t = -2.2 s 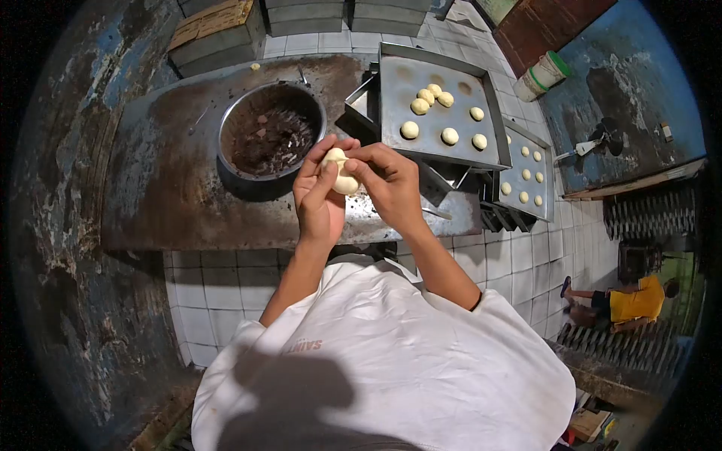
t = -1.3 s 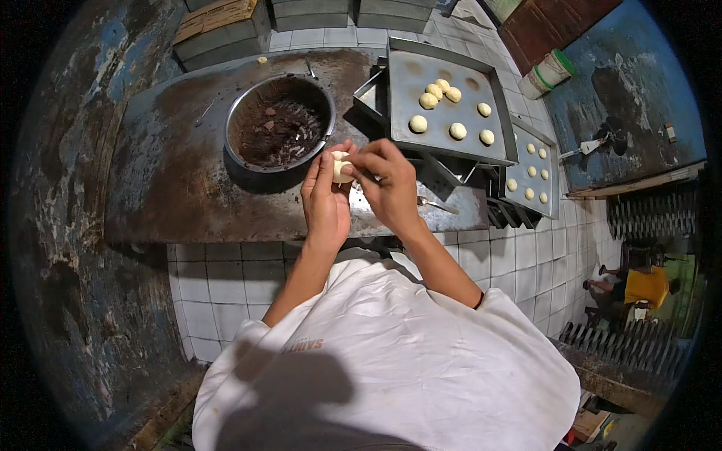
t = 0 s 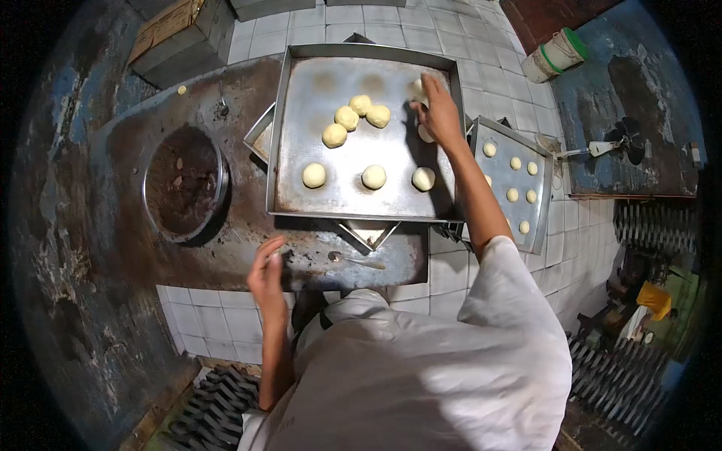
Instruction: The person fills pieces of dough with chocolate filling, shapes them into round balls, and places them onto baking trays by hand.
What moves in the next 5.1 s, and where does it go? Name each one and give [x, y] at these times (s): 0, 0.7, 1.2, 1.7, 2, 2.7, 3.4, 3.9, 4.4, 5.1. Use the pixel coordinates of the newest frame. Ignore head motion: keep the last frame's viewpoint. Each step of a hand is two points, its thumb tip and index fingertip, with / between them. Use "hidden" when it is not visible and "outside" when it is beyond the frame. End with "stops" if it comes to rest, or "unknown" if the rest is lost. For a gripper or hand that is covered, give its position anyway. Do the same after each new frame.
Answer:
pale dough ball: [378, 115] [374, 114] [348, 193] [252, 256] [197, 272] [167, 288] [215, 257] [293, 276] [251, 296] [186, 316]
metal spoon: [355, 260] [355, 260] [355, 260] [329, 251] [313, 244] [283, 247] [250, 249] hidden hidden [360, 263]
left hand: [277, 254]/[285, 241] [246, 271]/[249, 265] [333, 200]/[340, 190] [215, 253]/[239, 241] [173, 263]/[183, 258] [150, 288]/[155, 283] [189, 256]/[198, 246] [252, 271]/[283, 260] [255, 304]/[237, 278] [169, 308]/[171, 297]
right hand: [412, 107]/[419, 85] [378, 111]/[385, 97] [379, 189]/[355, 196] [324, 256]/[324, 253] [312, 260]/[308, 252] [195, 200]/[202, 198] [247, 268]/[254, 266] [305, 268]/[298, 254] [261, 312]/[251, 296] [186, 325]/[180, 309]

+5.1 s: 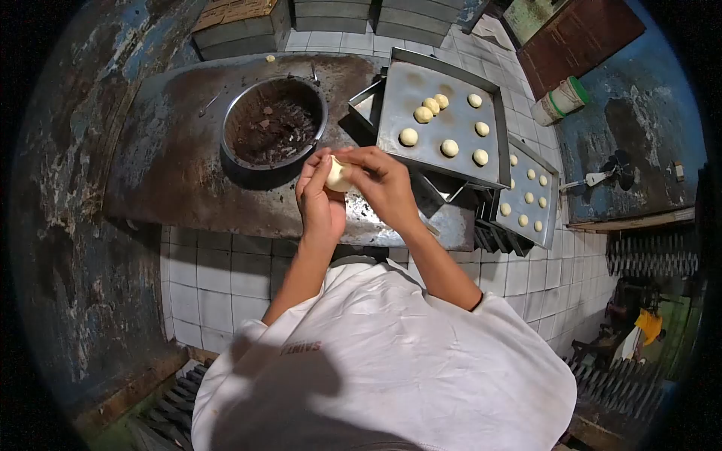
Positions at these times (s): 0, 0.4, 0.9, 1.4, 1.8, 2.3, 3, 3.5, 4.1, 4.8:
pale dough ball: [337, 175] [321, 191] [331, 181] [380, 168] [399, 111] [411, 76] stops
pale dough ball: [423, 114] [423, 114] [423, 114] [423, 114] [423, 114] [423, 114] [424, 114] [449, 139] [318, 189] [239, 227]
metal spoon: [428, 224] [428, 224] [428, 224] [428, 224] [428, 224] [428, 224] [428, 224] [428, 224] [415, 212] hidden
left hand: [328, 158]/[333, 149] [312, 166]/[331, 167] [318, 168]/[333, 164] [373, 142]/[384, 154] [430, 139]/[432, 141] [317, 223]/[313, 219] [336, 187]/[336, 186] [456, 129]/[452, 129] [302, 168]/[307, 168] [214, 220]/[222, 216]
right hand: [346, 174]/[346, 159] [320, 182]/[324, 172] [338, 179]/[343, 170] [387, 168]/[389, 156] [421, 157]/[410, 162] [411, 80]/[414, 74] [426, 115]/[426, 109] [471, 116]/[460, 125] [416, 215]/[418, 208] [275, 143]/[280, 144]

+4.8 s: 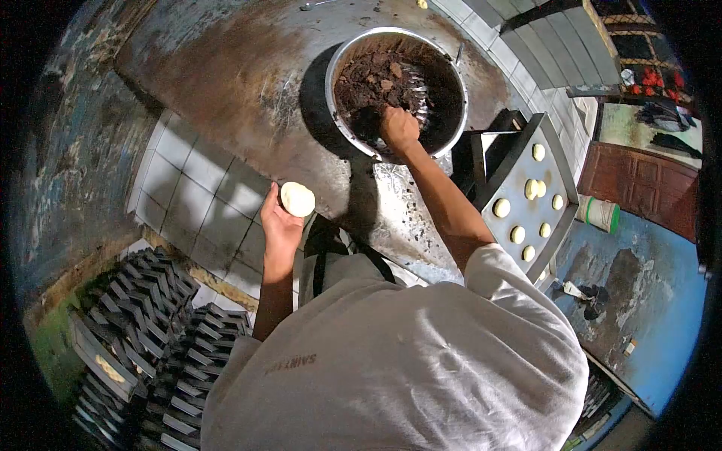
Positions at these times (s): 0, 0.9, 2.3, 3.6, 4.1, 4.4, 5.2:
pale dough ball: [297, 198] [471, 240] [490, 283] [490, 272] [512, 248] [520, 239] [519, 181]
left hand: [274, 183]/[285, 180] [474, 231]/[486, 232] [501, 309]/[521, 293] [509, 270]/[509, 272] [537, 279]/[533, 278] [518, 276]/[518, 263] [441, 289]/[440, 282]
right hand: [385, 116]/[388, 120] [458, 269]/[457, 270] [499, 300]/[511, 283] [503, 287]/[507, 278] [520, 281]/[522, 263] [526, 255]/[527, 238] [534, 177]/[540, 165]

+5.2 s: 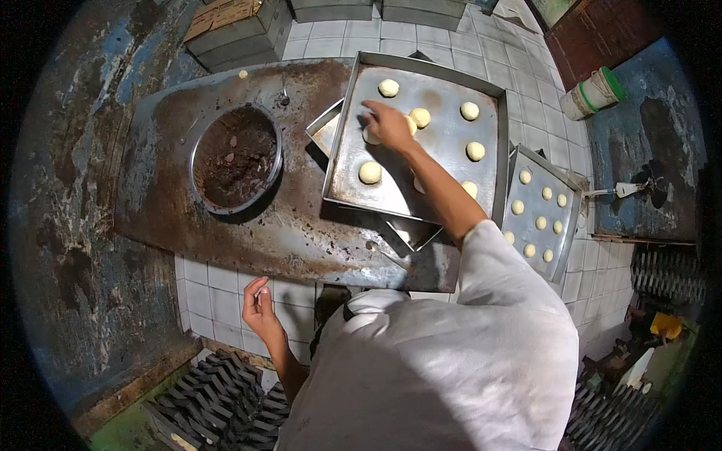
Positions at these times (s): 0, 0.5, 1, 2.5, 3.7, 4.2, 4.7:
pale dough ball: [420, 117] [455, 141] [392, 229] [207, 238] [343, 249] [283, 242] [253, 232]
metal spoon: [387, 256] [387, 256] hidden [243, 174] hidden hidden [384, 265]
left hand: [265, 288]/[266, 281] [339, 225]/[341, 220] [392, 223]/[396, 219] [184, 235]/[191, 230] [326, 259]/[330, 242] [257, 250]/[260, 237] [215, 245]/[222, 238]
right hand: [369, 117]/[366, 102] [460, 132]/[456, 134] [407, 212]/[404, 216] [248, 175]/[255, 174] [341, 280]/[338, 245] [279, 276]/[276, 259] [226, 271]/[223, 251]

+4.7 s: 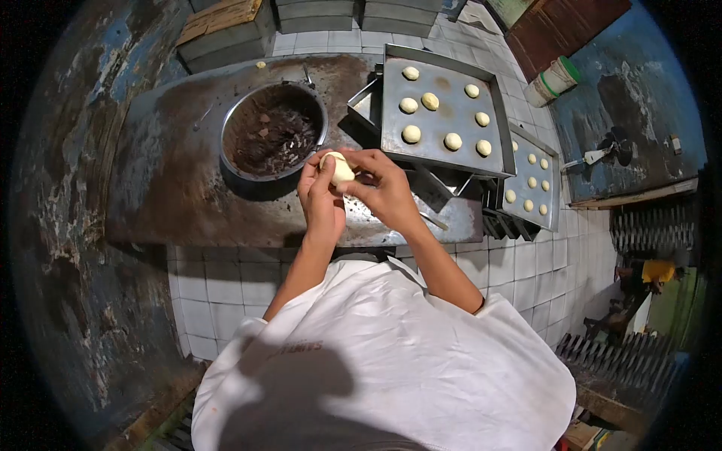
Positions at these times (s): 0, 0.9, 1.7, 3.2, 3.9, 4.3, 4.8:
pale dough ball: [338, 168] [341, 173] hidden [451, 108] stops
pale dough ball: [430, 100] [430, 100] [430, 100] [435, 144] [327, 211] [269, 214] [260, 216]
metal spoon: [432, 220] [432, 220] [432, 220] hidden [408, 206] [290, 145] [310, 157]
left hand: [329, 159]/[334, 153] [322, 161]/[335, 156] [443, 142]/[450, 145] [462, 135]/[456, 131] [310, 185]/[315, 184] [232, 198]/[244, 195] [227, 205]/[235, 202]
right hand: [347, 180]/[347, 158] [343, 171]/[347, 163] [438, 159]/[428, 152] [479, 119]/[468, 129] [416, 207]/[416, 198] [288, 140]/[283, 139] [283, 150]/[289, 151]

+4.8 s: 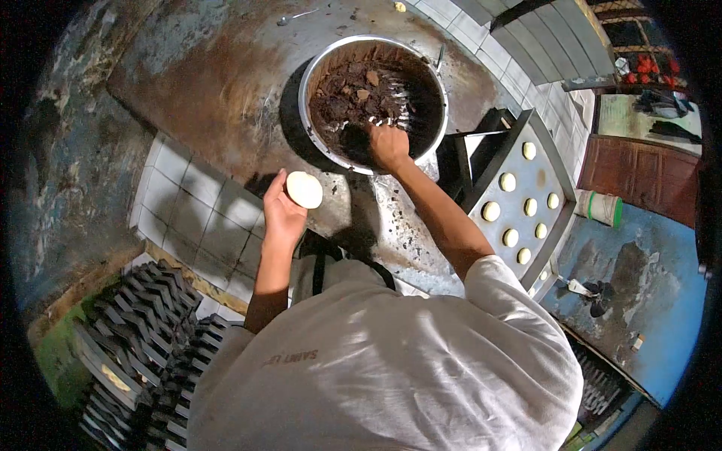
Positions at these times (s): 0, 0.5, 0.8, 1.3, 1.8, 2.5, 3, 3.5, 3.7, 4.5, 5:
pale dough ball: [303, 189] [414, 220] [456, 258] [468, 292] [465, 295] [443, 289] [434, 294] [451, 294] [463, 292] [550, 254] [556, 223]
metal spoon: [405, 173] [432, 229] [445, 266] [450, 270] stops
left hand: [280, 172]/[291, 172] [403, 207]/[420, 206] [457, 249]/[469, 248] [473, 287]/[476, 281] [458, 305]/[466, 286] [447, 283]/[454, 272] [440, 289]/[454, 282] [455, 283]/[466, 283] [469, 267]/[471, 268] [527, 279]/[526, 258] [352, 305]/[352, 299]
right hand: [373, 132]/[376, 136] [449, 250]/[455, 251] [448, 281]/[448, 281] [487, 302]/[476, 280] [480, 307]/[478, 293] [454, 299]/[461, 285] [443, 296]/[451, 284] [459, 290]/[466, 281] [470, 291]/[478, 281] [543, 256]/[543, 242] [552, 173]/[554, 168]

